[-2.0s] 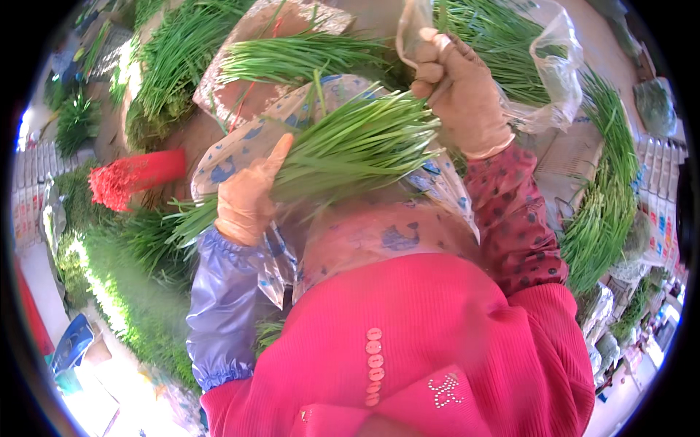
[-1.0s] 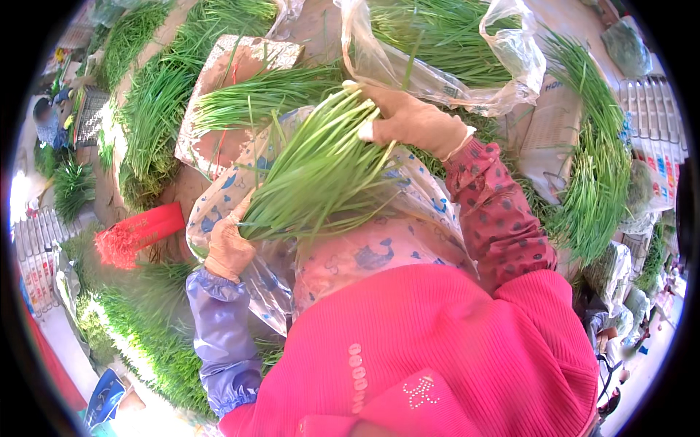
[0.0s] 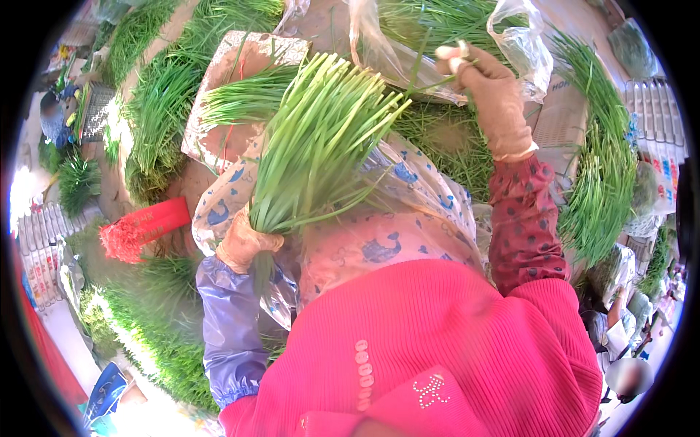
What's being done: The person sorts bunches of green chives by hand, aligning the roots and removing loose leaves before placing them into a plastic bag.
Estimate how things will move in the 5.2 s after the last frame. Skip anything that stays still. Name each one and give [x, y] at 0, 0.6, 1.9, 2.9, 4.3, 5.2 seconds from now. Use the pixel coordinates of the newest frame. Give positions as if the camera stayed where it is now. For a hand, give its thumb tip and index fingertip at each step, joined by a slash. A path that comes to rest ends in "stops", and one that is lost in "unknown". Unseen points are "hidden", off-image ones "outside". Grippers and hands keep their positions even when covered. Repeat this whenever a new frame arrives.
bunch of green chives: [314, 147] [311, 148] [314, 151] [315, 157] [278, 164] [288, 185]
left hand: [280, 242]/[284, 205] [286, 229]/[286, 196] [288, 237]/[291, 206] [294, 236]/[297, 198] [269, 271]/[276, 236] [259, 281]/[270, 256]
right hand: [452, 61]/[444, 60] [371, 113]/[367, 106] [420, 93]/[421, 84] [468, 88]/[471, 80] [371, 104]/[382, 99] [411, 39]/[379, 32]

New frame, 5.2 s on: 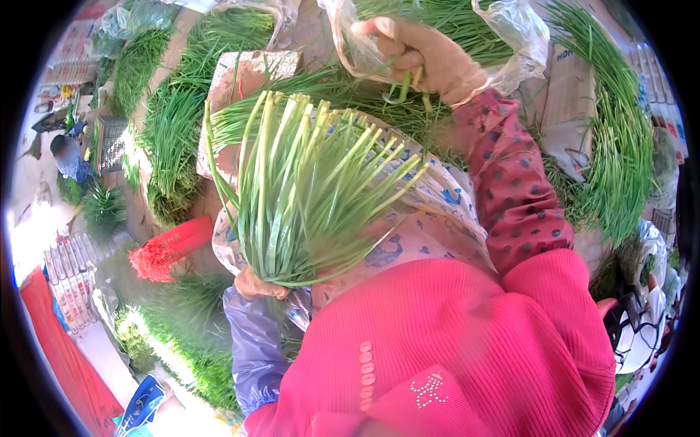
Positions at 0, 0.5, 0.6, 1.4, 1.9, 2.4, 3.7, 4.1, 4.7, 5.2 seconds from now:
bunch of green chives: [297, 197] [298, 201] [304, 203] [309, 195] [312, 197] [290, 195] [284, 188] [251, 186] [285, 171] [328, 199]
left hand: [279, 290]/[288, 265] [286, 291]/[288, 282] [283, 294]/[291, 278] [283, 295]/[293, 281] [290, 289]/[299, 263] [277, 294]/[291, 265] [281, 287]/[289, 254] [262, 270]/[274, 247] [267, 261]/[245, 211] [311, 284]/[308, 242]
right hand: [380, 38]/[350, 37] [357, 160]/[348, 137] [379, 162]/[366, 144] [358, 137]/[323, 103] [352, 129]/[335, 97] [457, 106]/[450, 85] [324, 72]/[318, 77] [427, 77]/[431, 67] [288, 103]/[262, 126] [302, 106]/[269, 139]

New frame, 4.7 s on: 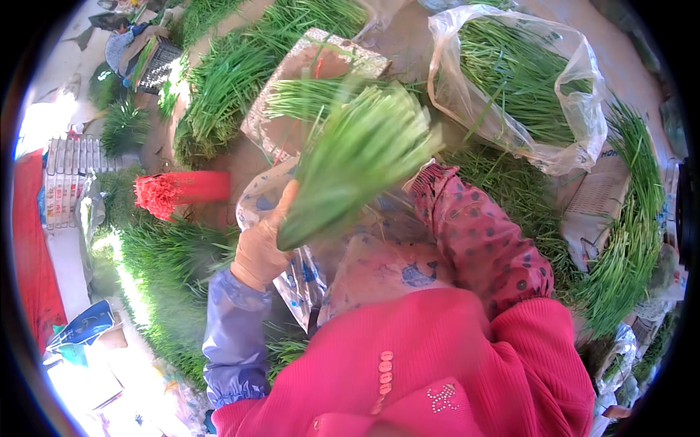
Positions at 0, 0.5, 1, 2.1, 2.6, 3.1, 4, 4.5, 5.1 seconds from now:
bunch of green chives: [350, 164] [382, 207] [374, 222] [400, 210] [407, 215] [402, 214] [386, 211] [394, 217] [397, 218]
left hand: [294, 242]/[294, 186] [323, 279]/[343, 239] [329, 243]/[331, 163] [384, 239]/[386, 184] [388, 245]/[389, 188] [386, 241]/[387, 186] [377, 233]/[391, 178] [389, 243]/[392, 181] [392, 245]/[394, 185]
right hand: [375, 102]/[345, 112] [393, 112]/[355, 129] [405, 110]/[341, 150] [512, 158]/[498, 149] [536, 127]/[521, 117] [499, 151]/[486, 146] [468, 179]/[455, 168] [431, 178]/[419, 155] [431, 180]/[423, 159]

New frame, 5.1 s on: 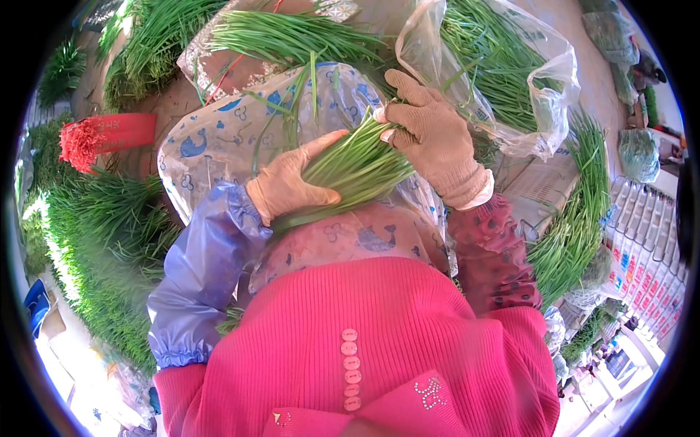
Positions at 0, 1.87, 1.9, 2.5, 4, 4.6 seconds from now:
bunch of green chives: [346, 173] [355, 172] [355, 172] [354, 172] [356, 170] [364, 176]
left hand: [339, 203]/[345, 136] [341, 205]/[342, 146] [340, 205]/[342, 147] [337, 207]/[340, 147] [336, 205]/[340, 145] [342, 209]/[352, 149]
right hand: [392, 136]/[388, 111] [442, 115]/[448, 108] [454, 114]/[460, 107] [414, 133]/[416, 116] [442, 136]/[444, 115] [506, 139]/[511, 127]

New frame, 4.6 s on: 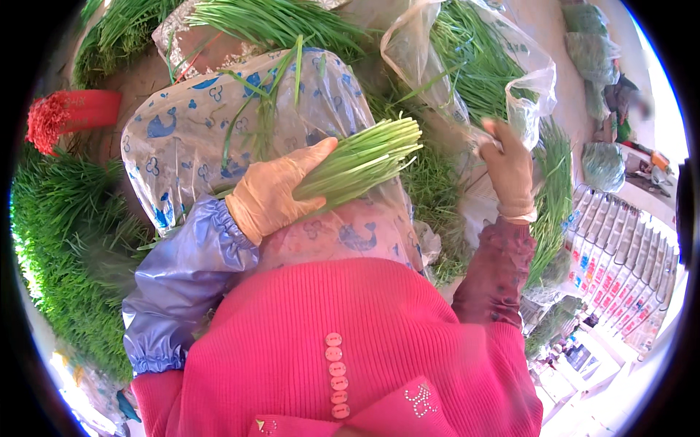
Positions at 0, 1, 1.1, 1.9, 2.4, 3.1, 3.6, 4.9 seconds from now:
bunch of green chives: [341, 169] [332, 171] [334, 170] [330, 173] [335, 166] [329, 169] [331, 153] [291, 137]
left hand: [316, 202]/[331, 140] [313, 199]/[328, 133] [313, 199]/[329, 131] [312, 202]/[336, 125] [310, 198]/[326, 130] [310, 199]/[324, 124] [313, 187]/[316, 129] [242, 137]/[259, 118]
right hand: [483, 141]/[488, 130] [391, 161]/[387, 145] [397, 158]/[392, 148] [356, 108]/[357, 99] [494, 103]/[486, 98] [372, 126]/[359, 115] [514, 106]/[507, 98] [390, 113]/[395, 82]

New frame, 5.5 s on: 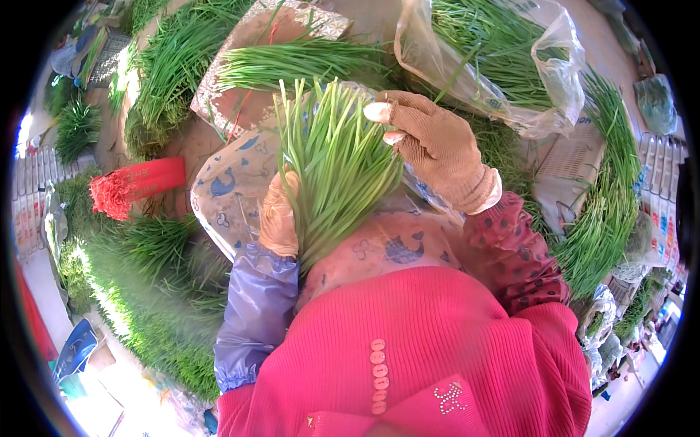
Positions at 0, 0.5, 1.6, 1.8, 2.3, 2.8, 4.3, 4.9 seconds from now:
bunch of green chives: [334, 173] [335, 173] [334, 172] [336, 173] [336, 173] [326, 185] [392, 84] outside
left hand: [291, 175]/[308, 162] [287, 174]/[306, 162] [295, 181]/[309, 162] [290, 181]/[306, 165] [294, 184]/[308, 168] [275, 200]/[304, 177] [333, 170]/[298, 107] [283, 182]/[259, 131]
right hand: [395, 136]/[383, 124] [399, 130]/[389, 118] [390, 147]/[387, 158] [433, 126]/[421, 127] [462, 166]/[468, 135] [398, 156]/[367, 87] outside unknown

